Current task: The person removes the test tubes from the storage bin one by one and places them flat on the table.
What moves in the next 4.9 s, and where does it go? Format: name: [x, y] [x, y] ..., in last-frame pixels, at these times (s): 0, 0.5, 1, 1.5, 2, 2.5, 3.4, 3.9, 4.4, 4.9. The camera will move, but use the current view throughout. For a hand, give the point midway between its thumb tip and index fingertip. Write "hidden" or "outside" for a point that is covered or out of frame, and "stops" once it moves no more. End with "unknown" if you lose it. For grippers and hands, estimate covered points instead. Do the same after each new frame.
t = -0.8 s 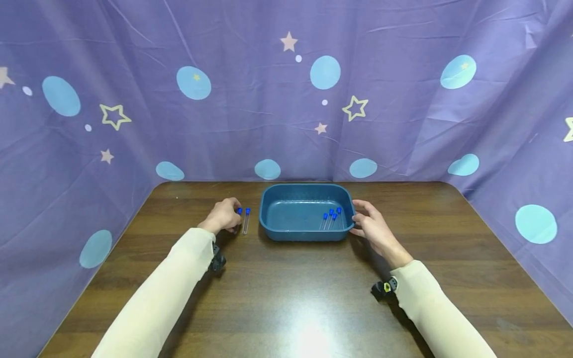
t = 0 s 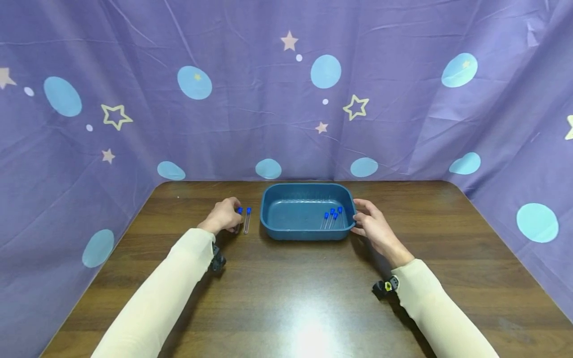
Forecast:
left hand: [233, 212] [231, 212] [230, 212] [229, 213] [228, 214] [227, 217] [244, 212] [257, 206] [267, 206] [276, 206]

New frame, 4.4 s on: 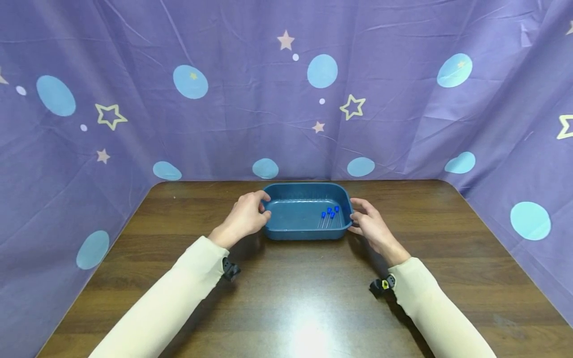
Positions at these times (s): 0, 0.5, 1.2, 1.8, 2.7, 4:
left hand: [264, 206] [273, 206] [285, 208] [299, 209] [311, 210] [318, 215]

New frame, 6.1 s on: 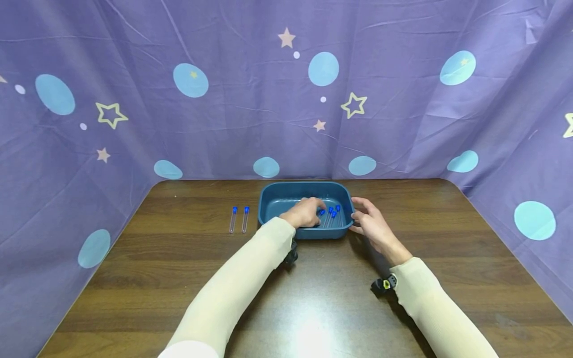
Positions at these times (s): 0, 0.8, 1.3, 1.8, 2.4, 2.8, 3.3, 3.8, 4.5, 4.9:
clear test tube with blue cap: [320, 216] [318, 215] [318, 215] [316, 212] [314, 208] [312, 206] [309, 206] [304, 205] [297, 207] [291, 208]
left hand: [317, 215] [315, 214] [315, 214] [314, 211] [311, 207] [309, 205] [306, 204] [301, 203] [294, 205] [287, 206]

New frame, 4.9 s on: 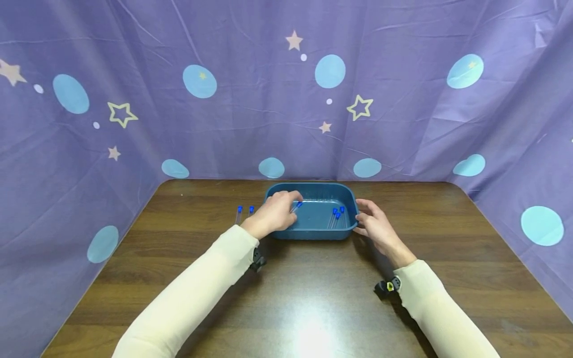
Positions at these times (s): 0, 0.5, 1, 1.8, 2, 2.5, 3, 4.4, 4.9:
clear test tube with blue cap: [295, 209] [287, 206] [278, 206] [261, 207] [255, 207] [246, 209] [238, 210] [231, 216] [231, 217]
left hand: [292, 206] [284, 205] [274, 204] [256, 205] [252, 205] [242, 206] [233, 207] [226, 211] [226, 210]

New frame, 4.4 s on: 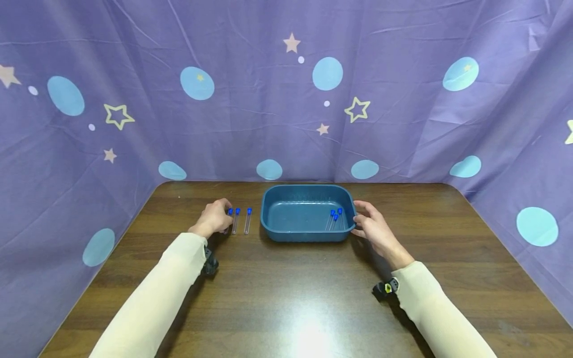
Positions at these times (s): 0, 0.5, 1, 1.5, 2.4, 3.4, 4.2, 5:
left hand: [224, 213] [224, 212] [221, 211] [221, 212] [235, 211] [257, 211] [273, 210] [294, 211]

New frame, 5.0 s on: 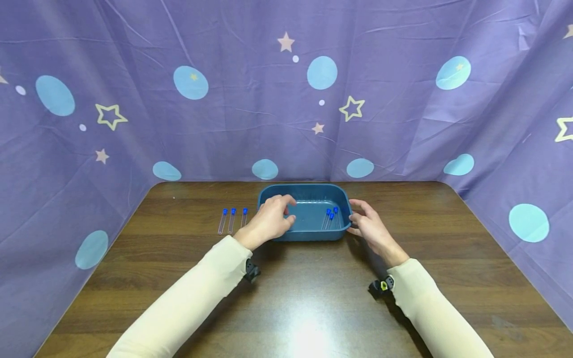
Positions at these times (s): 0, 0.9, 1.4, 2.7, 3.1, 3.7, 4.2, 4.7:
left hand: [290, 211] [310, 211] [314, 211] [321, 212] stops

